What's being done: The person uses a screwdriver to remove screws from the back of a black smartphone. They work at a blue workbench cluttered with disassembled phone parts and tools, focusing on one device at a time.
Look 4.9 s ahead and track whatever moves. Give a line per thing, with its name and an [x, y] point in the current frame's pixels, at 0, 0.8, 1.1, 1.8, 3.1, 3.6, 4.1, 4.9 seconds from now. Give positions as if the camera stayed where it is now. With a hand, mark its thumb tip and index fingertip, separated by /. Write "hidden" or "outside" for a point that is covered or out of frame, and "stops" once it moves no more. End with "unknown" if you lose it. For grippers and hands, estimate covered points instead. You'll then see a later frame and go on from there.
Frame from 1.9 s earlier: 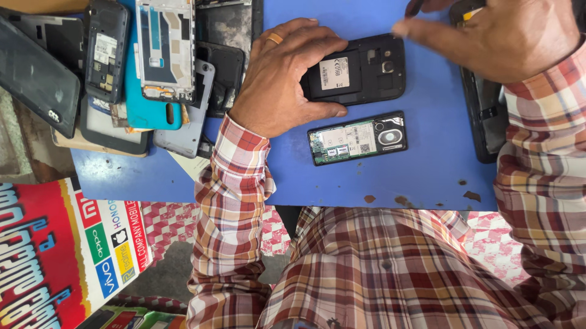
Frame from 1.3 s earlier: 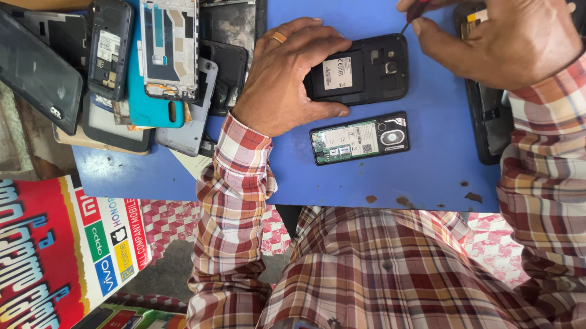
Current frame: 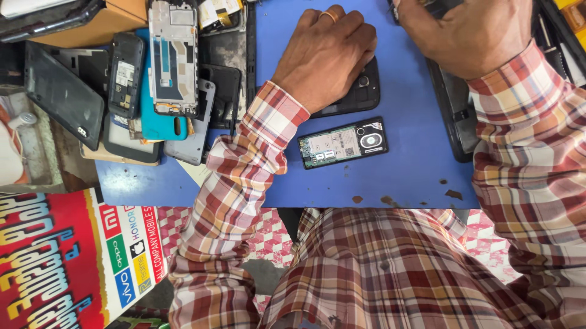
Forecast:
red and black screwdriver: [396, 7] outside [473, 30] [445, 33] [401, 23] [398, 5] [384, 21] [386, 12]
black smartphone with open back: [341, 90] [341, 90] [340, 107] [341, 95] [319, 83] stops
left hand: [372, 49]/[363, 45] [373, 112]/[364, 58] [358, 136]/[367, 71] [362, 122]/[366, 38] unknown
right hand: [418, 9]/[432, 1] [397, 35]/[418, 8] [436, 60]/outside [418, 57]/[478, 4] [389, 41]/outside [386, 38]/outside [379, 50]/outside [372, 39]/outside

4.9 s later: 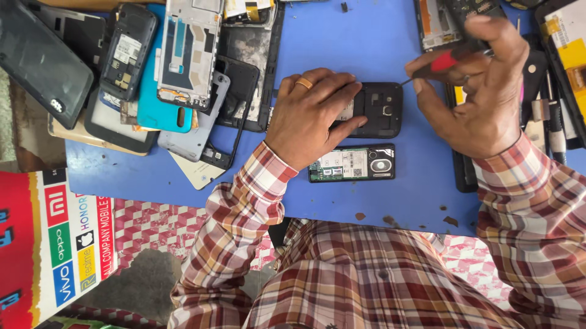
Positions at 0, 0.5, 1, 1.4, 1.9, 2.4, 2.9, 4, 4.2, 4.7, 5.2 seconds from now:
red and black screwdriver: [444, 62] [457, 54] [454, 54] [457, 52] [449, 60] [458, 55] [446, 61] [444, 62] [443, 63] [464, 48] [456, 53]
left hand: [364, 120]/[355, 85] [370, 141]/[354, 86] [372, 147]/[357, 85] stops
right hand: [418, 81]/[474, 30] [428, 75]/[498, 18] [427, 74]/[500, 21] [429, 69]/[498, 25] [422, 76]/[498, 23] [427, 71]/[506, 22] [421, 77]/[480, 23] [414, 83]/[480, 27] [416, 82]/[476, 25] [432, 75]/[528, 11] [427, 76]/[527, 11]

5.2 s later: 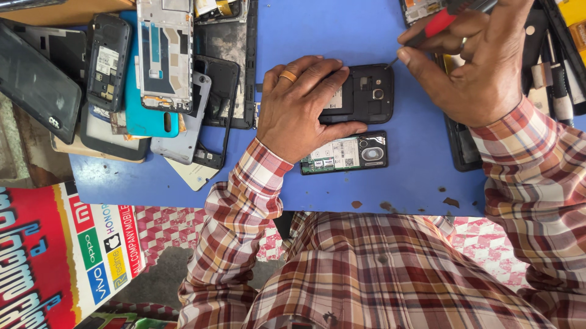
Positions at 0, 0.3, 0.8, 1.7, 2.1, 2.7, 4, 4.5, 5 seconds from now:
red and black screwdriver: [440, 23] [434, 32] [437, 27] [458, 11] [452, 15] [453, 16] [437, 37] [440, 33] [441, 31]
right hand: [414, 51]/outside [408, 48]/outside [413, 51]/outside [433, 41]/[463, 3] [423, 50]/outside [425, 48]/outside [413, 54]/outside [416, 49]/outside [415, 50]/outside

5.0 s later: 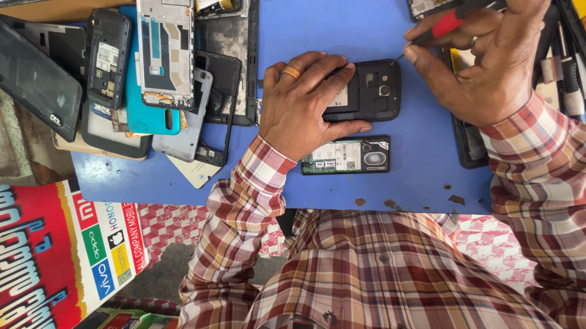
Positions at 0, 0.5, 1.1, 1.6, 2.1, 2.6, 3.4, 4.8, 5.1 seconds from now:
red and black screwdriver: [447, 24] [447, 23] [437, 30] [431, 37] [440, 32] [445, 26] [468, 14] [460, 14] [453, 17]
left hand: [369, 132]/[348, 69] [370, 132]/[347, 70] [369, 132]/[346, 70] [368, 133]/[347, 71] [369, 131]/[348, 70] [369, 132]/[348, 70] [381, 73]/[378, 67] [382, 62]/[376, 57] [384, 66]/[379, 61]
right hand: [420, 43]/outside [419, 46]/outside [411, 53]/outside [411, 57]/outside [416, 55]/outside [418, 48]/outside [430, 35]/outside [444, 32]/[502, 3] [438, 34]/outside

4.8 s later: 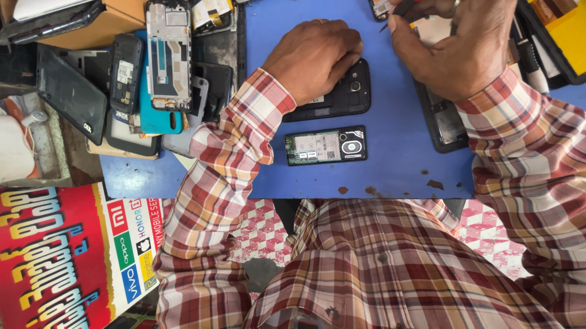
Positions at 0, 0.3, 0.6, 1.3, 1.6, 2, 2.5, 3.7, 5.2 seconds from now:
red and black screwdriver: [408, 4] [404, 7] [404, 9] [397, 9] [392, 8] [380, 15] [380, 18] [385, 17] [390, 18]
left hand: [355, 56]/[351, 52] [358, 60]/[354, 56] [357, 56]/[357, 51] [344, 109]/[333, 56] [341, 122]/[333, 53] stops
right hand: [402, 22]/outside [399, 25]/outside [404, 26]/outside [385, 38]/outside [380, 40]/outside [378, 41]/outside [378, 43]/outside [374, 40]/outside [392, 47]/outside

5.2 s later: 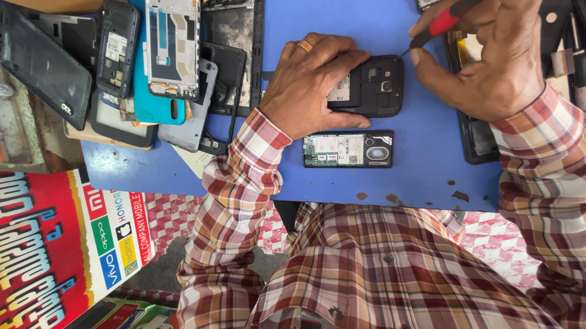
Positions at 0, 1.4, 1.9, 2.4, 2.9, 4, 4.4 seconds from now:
red and black screwdriver: [443, 23] [444, 21] [468, 8] [472, 6] [481, 2] [436, 12] [423, 27]
black smartphone with open back: [352, 87] [353, 87] [351, 95] [351, 95] [351, 95] [339, 90] [339, 89]
left hand: [362, 129]/[363, 53] [364, 130]/[364, 54] [376, 86]/[374, 55] [389, 64]/[390, 57] [388, 67]/[386, 49] [354, 133]/[347, 58] [355, 134]/[345, 57]
right hand: [434, 54]/outside [417, 46]/outside [437, 36]/outside [436, 35]/outside [445, 32]/outside [412, 44]/outside [405, 53]/outside

